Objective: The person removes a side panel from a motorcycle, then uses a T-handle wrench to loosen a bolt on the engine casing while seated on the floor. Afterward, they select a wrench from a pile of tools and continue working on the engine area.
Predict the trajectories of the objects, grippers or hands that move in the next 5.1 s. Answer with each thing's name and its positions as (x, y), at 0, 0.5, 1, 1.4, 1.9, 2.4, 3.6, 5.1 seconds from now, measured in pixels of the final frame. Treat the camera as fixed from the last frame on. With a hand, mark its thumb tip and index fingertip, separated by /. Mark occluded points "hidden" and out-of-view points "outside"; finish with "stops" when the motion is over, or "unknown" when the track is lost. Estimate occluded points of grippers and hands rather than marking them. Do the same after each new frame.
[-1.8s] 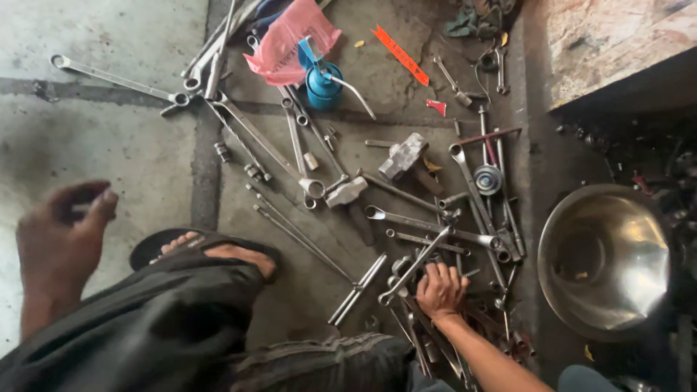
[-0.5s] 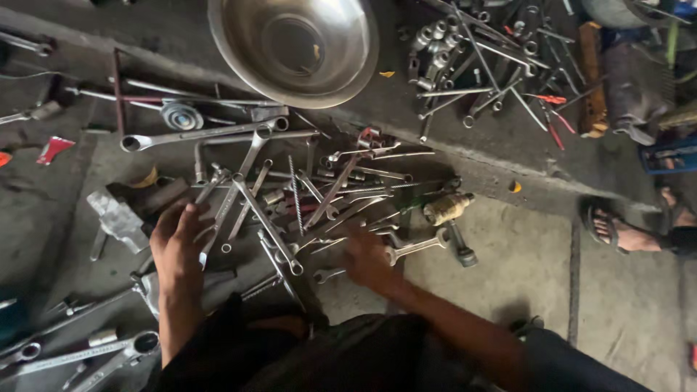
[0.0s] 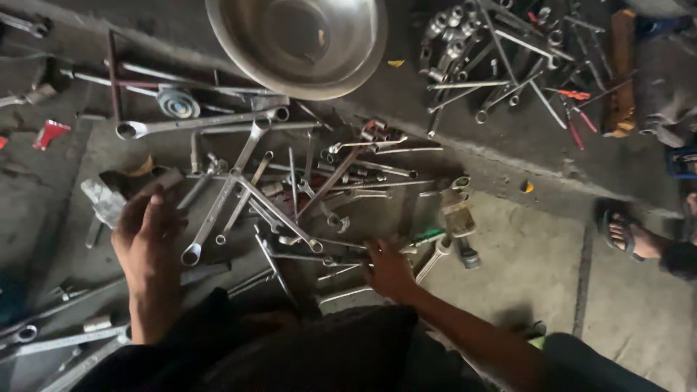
steel open-end wrench: hidden hidden hidden (368, 209) (356, 210) (347, 206) hidden hidden
left hand: (156, 197)/(160, 188) (160, 199)/(163, 191) (160, 198)/(162, 192) (164, 201)/(164, 194) (156, 203)/(158, 196) (173, 202)/(173, 190) (216, 212)/(202, 188) (169, 208)/(171, 203)
right hand: (360, 263)/(366, 240) (347, 224)/(346, 202) (376, 216)/(373, 194) (363, 214)/(368, 209) (353, 209)/(343, 214) (348, 213)/(333, 209) (356, 225)/(355, 213) (280, 336)/(279, 322)

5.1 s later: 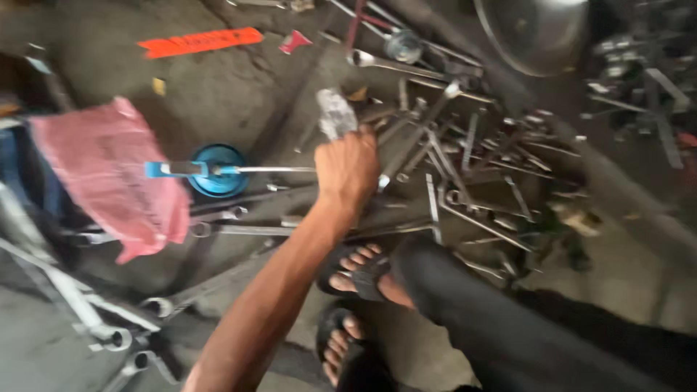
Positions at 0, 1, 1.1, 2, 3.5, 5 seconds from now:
steel open-end wrench: hidden (240, 256) (228, 259) (210, 289) (201, 329) hidden
shiny open-end wrench: (306, 137) hidden hidden (280, 69) (257, 29) (271, 292)
orange and yellow warning strip: (202, 42) (202, 42) (202, 42) (202, 42) (215, 24) hidden
left hand: (362, 144)/(358, 141) (256, 261)/(264, 254) (245, 260)/(252, 254) (223, 283)/(226, 273) (223, 319)/(220, 310) outside
right hand: (400, 294)/(394, 282) (314, 120)/(300, 110) (312, 113)/(303, 105) (301, 80)/(287, 53) (261, 24)/(268, 30) (270, 290)/(272, 291)

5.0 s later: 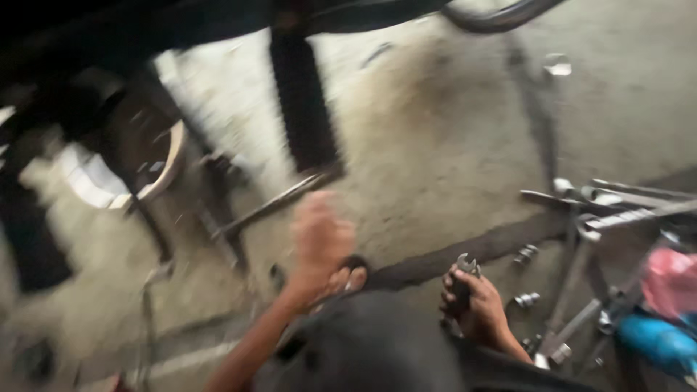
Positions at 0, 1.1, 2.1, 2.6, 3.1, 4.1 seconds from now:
T-handle socket wrench: (272, 204) hidden hidden hidden hidden outside

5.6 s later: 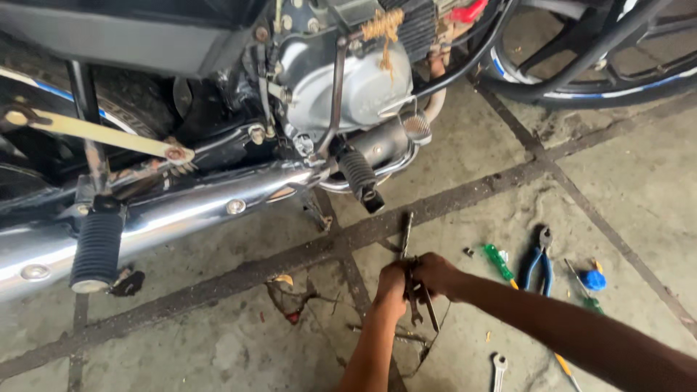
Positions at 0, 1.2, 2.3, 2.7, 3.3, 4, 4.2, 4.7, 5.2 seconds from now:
steel open-end wrench: (414, 302) (353, 340) (369, 307) (412, 171) (348, 153) (363, 123) (349, 123) (313, 123) (288, 108)
shiny open-end wrench: (427, 305) (361, 345) (386, 293) (419, 152) (355, 136) (357, 139) (348, 138) (403, 125) (387, 122)
T-handle socket wrench: (405, 248) (408, 269) (473, 169) hidden hidden hidden hidden hidden hidden
twine-wrapped kick-start lever: (376, 27) (376, 27) (197, 260) (271, 222) stops
left hand: (408, 257)/(414, 261) (344, 313)/(355, 314) (369, 266)/(379, 234) (410, 128)/(402, 114) (336, 120)/(331, 109) (332, 134)/(343, 126) (348, 146)/(358, 137) (320, 107)/(329, 104) (297, 109)/(311, 105)
right hand: (411, 273)/(406, 279) (404, 343)/(388, 322) (231, 242)/(229, 221) (427, 189)/(402, 197) (381, 155)/(376, 148) (365, 153)/(365, 147) (358, 156)/(354, 144) (403, 133)/(399, 136) (387, 135)/(386, 136)

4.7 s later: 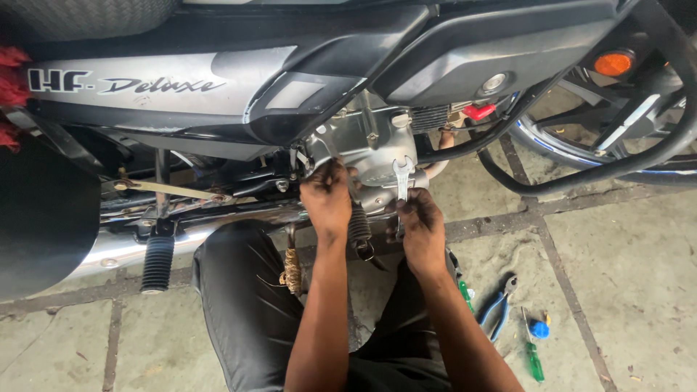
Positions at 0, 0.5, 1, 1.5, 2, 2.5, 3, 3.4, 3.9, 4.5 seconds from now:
steel open-end wrench: (330, 174) (312, 160) (315, 151) (313, 147) (314, 148) stops
shiny open-end wrench: (402, 194) (390, 187) (342, 156) (344, 138) (343, 139) (341, 140) (340, 142) (354, 126) (339, 172) (350, 138)
left hand: (338, 163)/(346, 160) (319, 162)/(332, 159) (316, 152)/(319, 138) (311, 152)/(308, 138) (308, 152)/(314, 146) (311, 157)/(316, 144) (315, 159)/(318, 139) (317, 162)/(317, 140) stops
right hand: (401, 201)/(398, 201) (388, 199)/(387, 198) (347, 147)/(340, 147) (348, 137)/(341, 134) (324, 148)/(317, 141) (328, 147)/(323, 140) (338, 135)/(336, 128) (368, 138)/(362, 127) (339, 151)/(336, 144) (351, 133)/(349, 132)

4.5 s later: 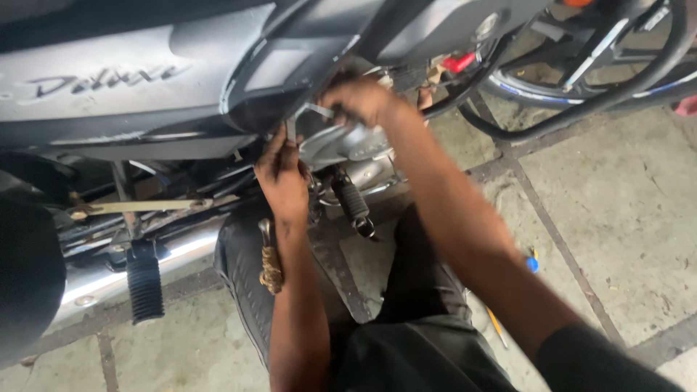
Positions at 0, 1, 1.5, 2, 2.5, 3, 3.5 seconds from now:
steel open-end wrench: (291, 133) (331, 185) (332, 186) (338, 186) (348, 232) (359, 241) (359, 240)
shiny open-end wrench: (322, 111) (301, 114) hidden hidden hidden hidden hidden
left hand: (289, 144)/(290, 125) (326, 168)/(334, 176) (327, 168)/(335, 175) (344, 174)/(347, 181) (360, 220)/(357, 222) (375, 237)/(365, 244) (372, 233)/(361, 234)
right hand: (322, 106)/(320, 105) (301, 96)/(296, 94) (294, 98)/(291, 87) (299, 100)/(294, 93) (303, 103)/(296, 98) (297, 98)/(292, 96) (297, 100)/(294, 96)

